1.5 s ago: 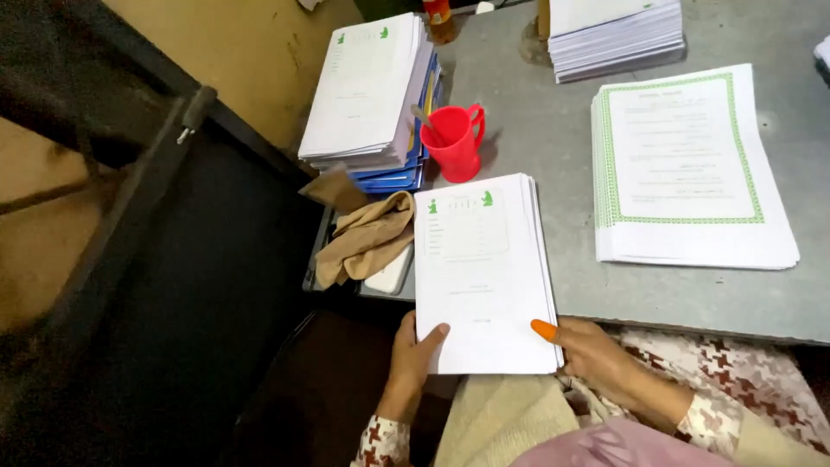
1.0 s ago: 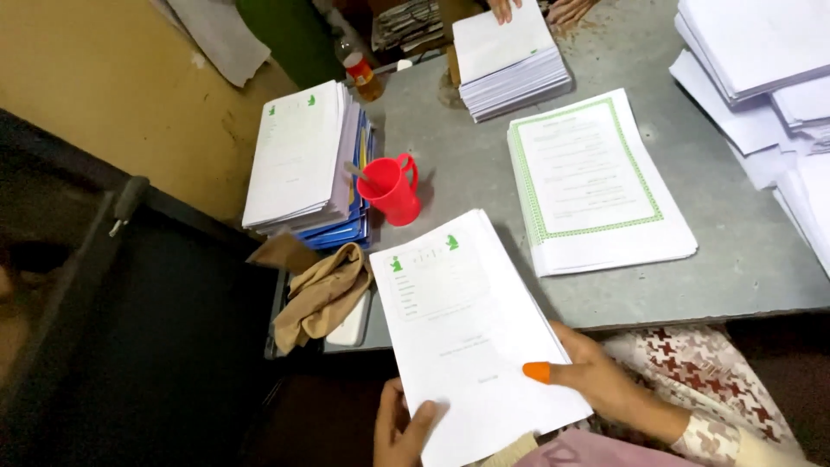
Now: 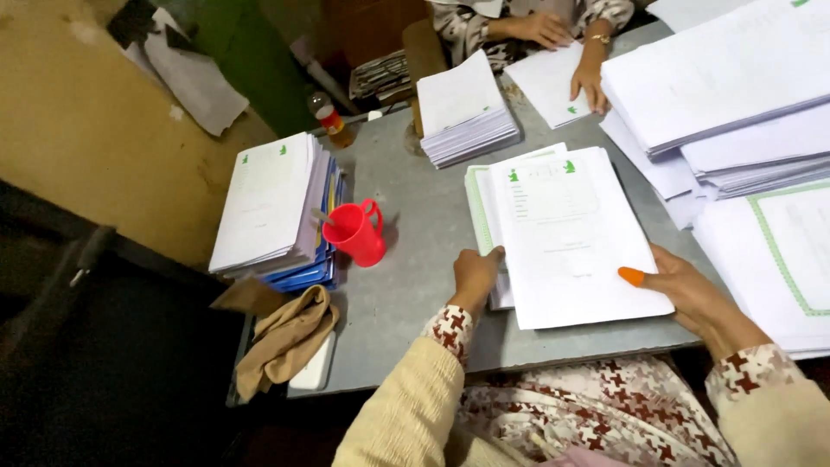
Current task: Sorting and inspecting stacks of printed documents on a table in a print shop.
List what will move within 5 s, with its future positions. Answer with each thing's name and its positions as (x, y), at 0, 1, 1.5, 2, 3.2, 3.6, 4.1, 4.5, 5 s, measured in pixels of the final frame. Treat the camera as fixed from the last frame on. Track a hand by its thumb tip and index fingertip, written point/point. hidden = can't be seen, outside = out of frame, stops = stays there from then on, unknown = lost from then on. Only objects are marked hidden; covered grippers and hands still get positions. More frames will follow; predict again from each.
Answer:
stack of white title-page sections with green figures: (575, 237) (594, 261) (580, 251) (591, 252) stops
stack of green-bordered booklets: (488, 233) (450, 304) (458, 302) (471, 297) (429, 301) stops
green-bordered booklet: hidden hidden hidden hidden (442, 300) (412, 295) (445, 294) (441, 291) (399, 294)
left hand: (501, 248)/(487, 258) (408, 330)/(393, 330) unknown
right hand: (622, 276)/(620, 243) (648, 290)/(655, 260) (637, 301)/(656, 258) (498, 353)/(485, 328) (530, 344)/(497, 312) (515, 352)/(493, 331) (501, 351)/(485, 346) (509, 336)/(495, 311) (528, 346)/(502, 322)

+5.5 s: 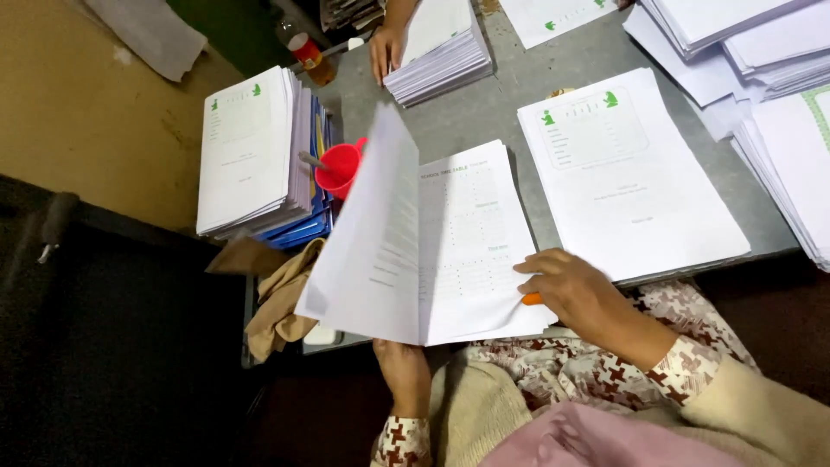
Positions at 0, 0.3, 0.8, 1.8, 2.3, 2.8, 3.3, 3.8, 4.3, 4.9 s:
stack of green-bordered booklets: (480, 246) (480, 246) (480, 246) (480, 246) (480, 246) (480, 246) (472, 241) (486, 242) (501, 241) (501, 241)
green-bordered booklet: (425, 240) (461, 239) (413, 245) (414, 251) (489, 265) (390, 301) (359, 326) (376, 303) (363, 378) (363, 378)
white title-page section with green figures: hidden hidden (626, 177) (532, 229) hidden hidden hidden hidden hidden hidden
left hand: (385, 308)/(402, 275) (472, 336)/(448, 281) (371, 315)/(384, 312) (390, 326)/(410, 304) (424, 321)/(410, 288) (359, 334)/(335, 299) (322, 352)/(299, 321) (340, 331)/(307, 301) (483, 332)/(474, 294) (432, 328)/(440, 290)
right hand: (538, 289)/(524, 294) (515, 281)/(506, 278) (665, 217)/(720, 196) (588, 281)/(589, 236) (549, 323)/(546, 266) (552, 320)/(540, 316) (544, 311)/(530, 316) (570, 309)/(559, 320) (582, 289)/(552, 281) (587, 278)/(551, 263)

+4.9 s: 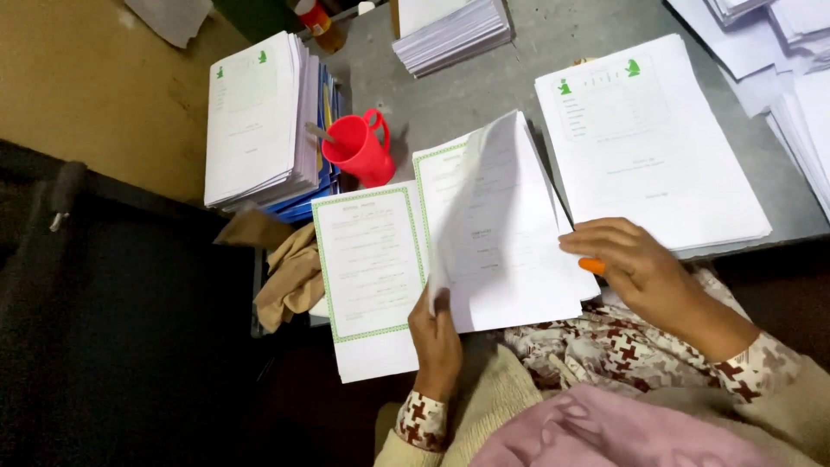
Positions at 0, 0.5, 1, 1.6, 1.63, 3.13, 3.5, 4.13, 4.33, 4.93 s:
green-bordered booklet: (495, 227) (444, 233) (484, 222) (441, 224) (439, 226) (432, 235) (432, 232) (475, 247) (444, 260) (381, 282)
white title-page section with green figures: (648, 145) (648, 145) (648, 145) (648, 145) (648, 145) (685, 185) (691, 221) (523, 251) hidden hidden
left hand: (439, 308)/(448, 270) (388, 299)/(412, 282) (443, 323)/(445, 312) (394, 300)/(411, 305) (392, 300)/(410, 291) (402, 306)/(413, 311) (404, 310)/(415, 313) (400, 342)/(431, 310) (401, 331)/(390, 301) (350, 341)/(357, 309)
right hand: (601, 263)/(564, 245) (584, 274)/(559, 249) (551, 268)/(534, 270) (592, 270)/(565, 256) (585, 278)/(555, 265) (760, 219)/(792, 200) (772, 262)/(771, 232) (557, 309)/(551, 254) (511, 326)/(500, 271) (598, 281)/(561, 264)

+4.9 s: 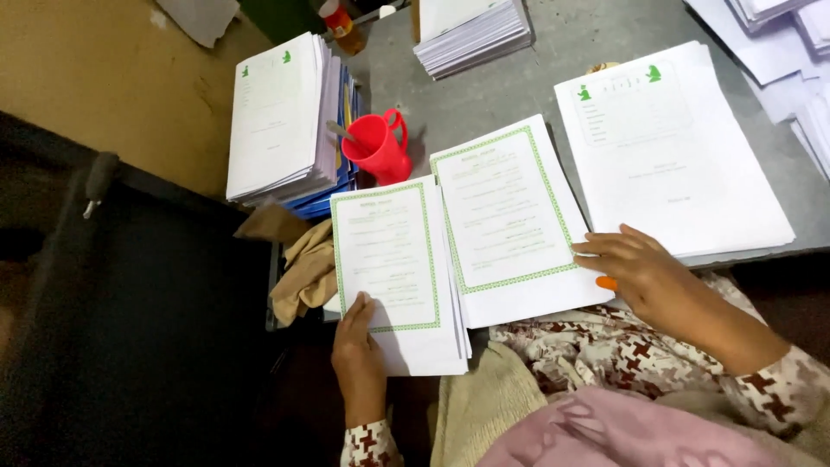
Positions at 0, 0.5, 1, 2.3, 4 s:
green-bordered booklet: (516, 218) (513, 214) (465, 223) (516, 213) (488, 227)
white title-page section with green figures: (668, 152) (668, 152) (668, 152) (668, 152) (550, 223)
left hand: (363, 335)/(372, 303) (495, 307)/(499, 260) (437, 302)/(437, 292) (496, 310)/(488, 260) (461, 315)/(467, 298)
right hand: (611, 279)/(575, 262) (607, 245)/(585, 229) (595, 272)/(571, 264) (582, 262)/(569, 260) (611, 266)/(621, 226)

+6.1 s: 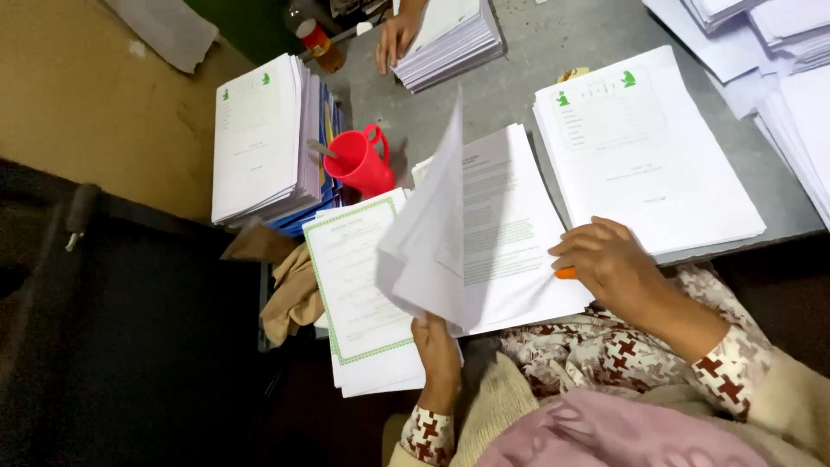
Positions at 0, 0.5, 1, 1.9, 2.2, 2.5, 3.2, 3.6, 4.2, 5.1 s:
green-bordered booklet: (467, 231) (492, 229) (472, 231) (451, 235) (443, 232) (446, 234) (458, 252) (379, 294) stops
green-bordered booklet: hidden hidden hidden hidden hidden hidden (534, 203) (534, 203) (494, 228) (491, 226)
white title-page section with green figures: (645, 154) (645, 154) (645, 154) (671, 178) (654, 179) (634, 179) hidden hidden hidden hidden
left hand: (434, 312)/(445, 320) (444, 299)/(451, 287) (441, 314)/(444, 301) (414, 299)/(426, 328) (415, 300)/(427, 313) (420, 304)/(435, 299) (436, 335)/(421, 303) (367, 364)/(368, 331) (520, 325)/(491, 274) (506, 328)/(490, 270)
right hand: (574, 263)/(555, 268) (600, 248)/(570, 230) (563, 272)/(551, 269) (730, 221)/(778, 189) unknown

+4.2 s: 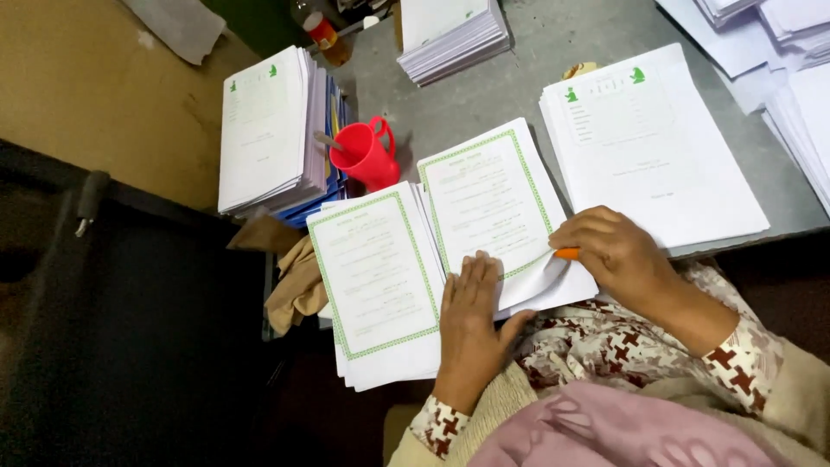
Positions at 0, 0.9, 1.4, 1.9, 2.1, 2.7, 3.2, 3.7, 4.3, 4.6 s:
green-bordered booklet: (495, 217) (492, 214) (459, 219) (493, 213) (489, 211) (452, 223) (455, 224) (514, 230) (384, 280) (384, 279)
white title-page section with green figures: (651, 149) (651, 149) (651, 149) (651, 149) (651, 149) (677, 194) (619, 185) hidden hidden hidden
left hand: (520, 311)/(491, 261) (505, 312)/(490, 257) (409, 293)/(434, 322) (484, 316)/(476, 257) (474, 309)/(477, 255) (419, 302)/(425, 321) (441, 310)/(444, 315) (450, 320)/(475, 276) (373, 359)/(383, 325) (394, 358)/(405, 299)
right hand: (579, 244)/(555, 240) (567, 247)/(551, 240) (607, 245)/(572, 231) (552, 255)/(545, 249) (580, 231)/(564, 217) (737, 241)/(785, 209) (690, 264)/(714, 218) (577, 297)/(585, 244) (524, 296)/(497, 280) (592, 276)/(560, 257)

